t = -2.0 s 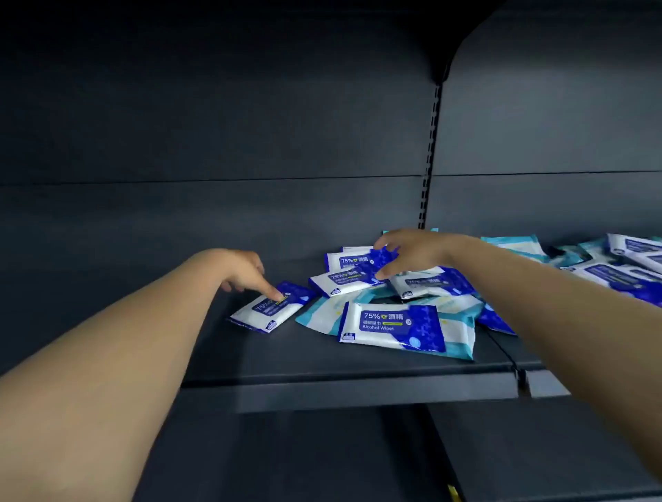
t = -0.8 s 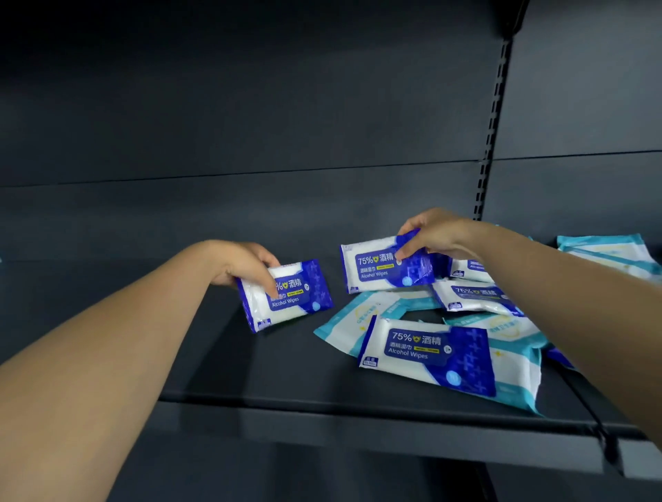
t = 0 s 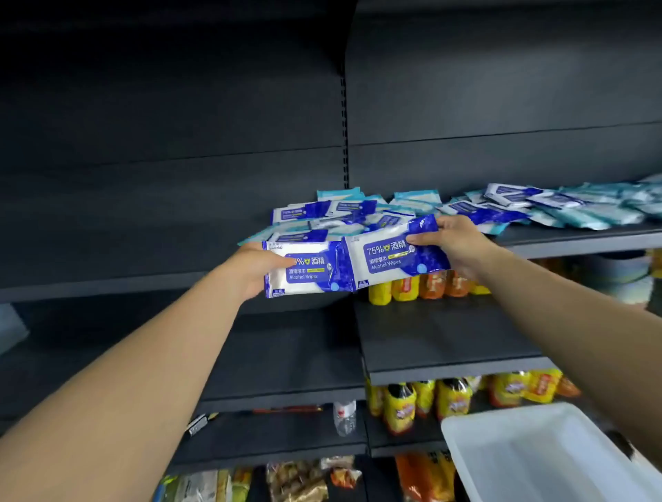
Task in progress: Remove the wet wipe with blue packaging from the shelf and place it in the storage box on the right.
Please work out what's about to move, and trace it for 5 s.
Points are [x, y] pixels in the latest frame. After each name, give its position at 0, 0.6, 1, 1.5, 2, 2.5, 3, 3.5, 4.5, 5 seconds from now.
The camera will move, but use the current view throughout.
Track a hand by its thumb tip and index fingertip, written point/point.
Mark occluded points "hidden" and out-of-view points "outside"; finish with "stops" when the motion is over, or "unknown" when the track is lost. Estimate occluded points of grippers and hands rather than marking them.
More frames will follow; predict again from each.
blue alcohol wipes pack: [308, 268] [603, 360] outside outside outside outside outside outside hidden hidden
blue alcohol wipes pack: [398, 252] outside outside outside outside outside outside outside hidden hidden
left hand: [297, 267]/[294, 253] [601, 356]/[587, 344] outside outside outside outside outside outside/[636, 392] [324, 238]/[307, 224] [295, 246]/[295, 234]
right hand: [404, 242]/[406, 235] outside outside outside outside outside outside outside [399, 225]/[390, 199] [343, 216]/[343, 208]

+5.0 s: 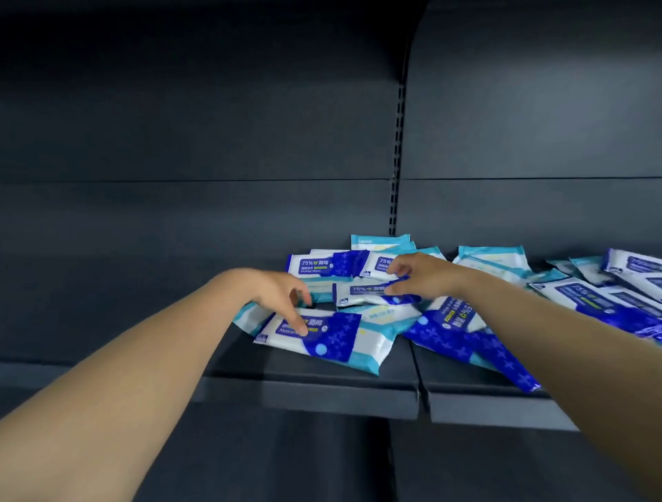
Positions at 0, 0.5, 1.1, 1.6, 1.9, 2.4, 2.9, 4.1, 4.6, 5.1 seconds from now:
bunch of blue alcohol wipes packs: [308, 333] [311, 310] [325, 265] [326, 266] [322, 258] [333, 233] [436, 320] hidden outside outside
bunch of blue alcohol wipes packs: [374, 294] [381, 291] [405, 269] [404, 271] [401, 267] [425, 235] [645, 367] hidden outside outside
left hand: [305, 336]/[309, 308] [302, 307]/[294, 291] [318, 257]/[316, 258] [314, 270]/[311, 264] [313, 264]/[311, 251] [321, 240]/[319, 223] [431, 328]/[402, 299] unknown
right hand: [383, 291]/[385, 273] [380, 292]/[393, 282] [407, 271]/[413, 268] [405, 273]/[414, 263] [404, 268]/[406, 256] [425, 233]/[434, 222] [633, 347]/[634, 315] unknown

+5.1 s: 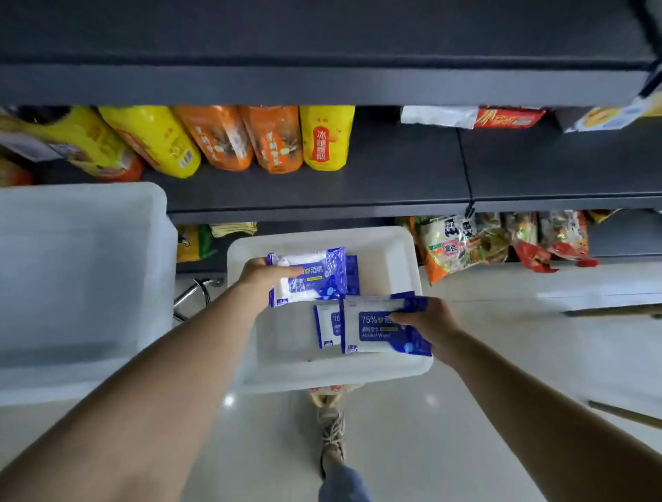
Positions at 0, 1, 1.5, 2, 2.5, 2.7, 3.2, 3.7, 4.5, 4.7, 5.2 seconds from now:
bunch of blue alcohol wipes packs: [307, 276] [321, 277] stops
bunch of blue alcohol wipes packs: [386, 325] [358, 325] stops
left hand: [307, 275]/[295, 271] [286, 280]/[273, 255] outside unknown
right hand: [390, 326]/[393, 311] [351, 302]/[363, 268] outside unknown

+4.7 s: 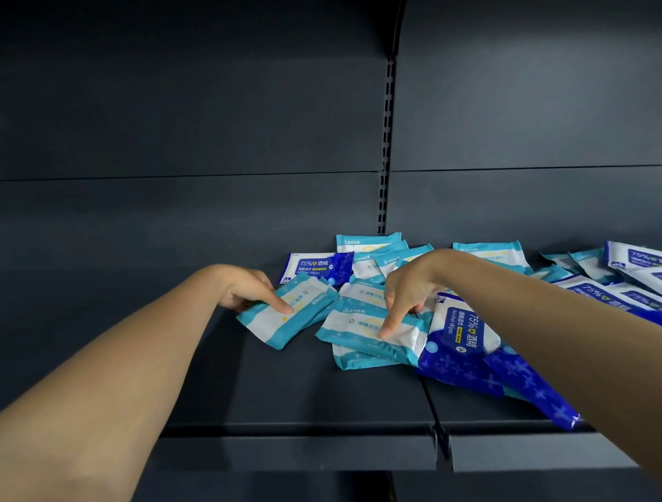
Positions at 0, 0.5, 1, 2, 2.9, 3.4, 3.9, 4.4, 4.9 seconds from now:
bunch of teal wipes packs: [289, 311] [260, 317] [260, 341] outside outside outside outside stops
bunch of teal wipes packs: [372, 330] [361, 321] [403, 355] outside outside outside outside stops
left hand: [289, 315]/[286, 313] [258, 321]/[257, 310] [262, 348]/[252, 313] outside outside outside outside outside outside/[434, 486]
right hand: [377, 332]/[390, 320] [366, 331]/[378, 300] [408, 366]/[422, 344] outside outside outside outside outside outside

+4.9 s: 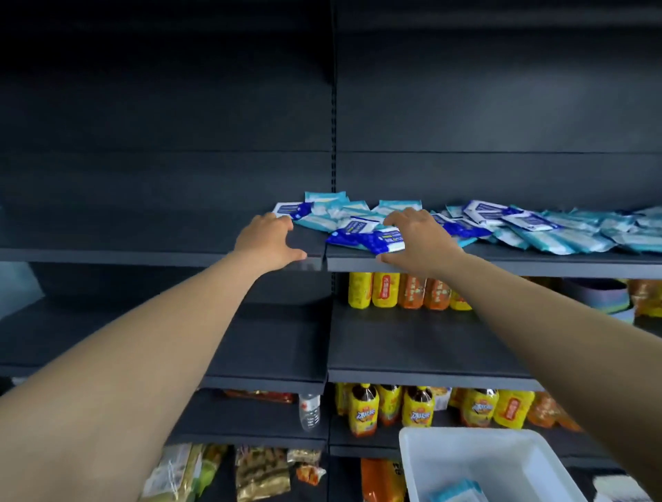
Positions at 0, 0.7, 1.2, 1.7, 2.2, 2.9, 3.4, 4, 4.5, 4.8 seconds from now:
blue alcohol wipes pack: [293, 210] [293, 210] [293, 209] [290, 210] [280, 189] [385, 257] [602, 359] outside outside outside
blue alcohol wipes pack: [354, 231] [351, 236] [348, 227] [348, 219] [352, 190] [477, 281] outside outside outside outside
left hand: [305, 250]/[290, 224] [295, 217]/[285, 204] [285, 210]/[274, 209] [285, 214]/[279, 212] [274, 195]/[266, 188] [375, 261]/[363, 249] [590, 362]/[563, 348] outside/[656, 390] outside outside
right hand: [375, 256]/[384, 221] [349, 231]/[358, 214] [344, 221]/[356, 214] [350, 213]/[354, 205] [364, 186]/[366, 181] [494, 277]/[494, 265] outside outside outside outside

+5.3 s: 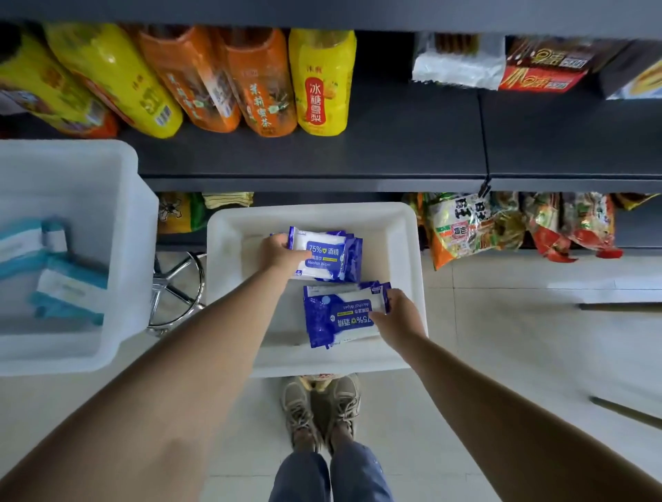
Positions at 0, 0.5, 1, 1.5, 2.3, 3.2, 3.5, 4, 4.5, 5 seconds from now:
blue alcohol wipes pack: [346, 315] [342, 328] [342, 328] hidden hidden hidden hidden hidden hidden hidden
left hand: [311, 250]/[295, 243] [226, 260]/[216, 231] unknown
right hand: [366, 309]/[378, 296] [318, 297]/[332, 250] unknown

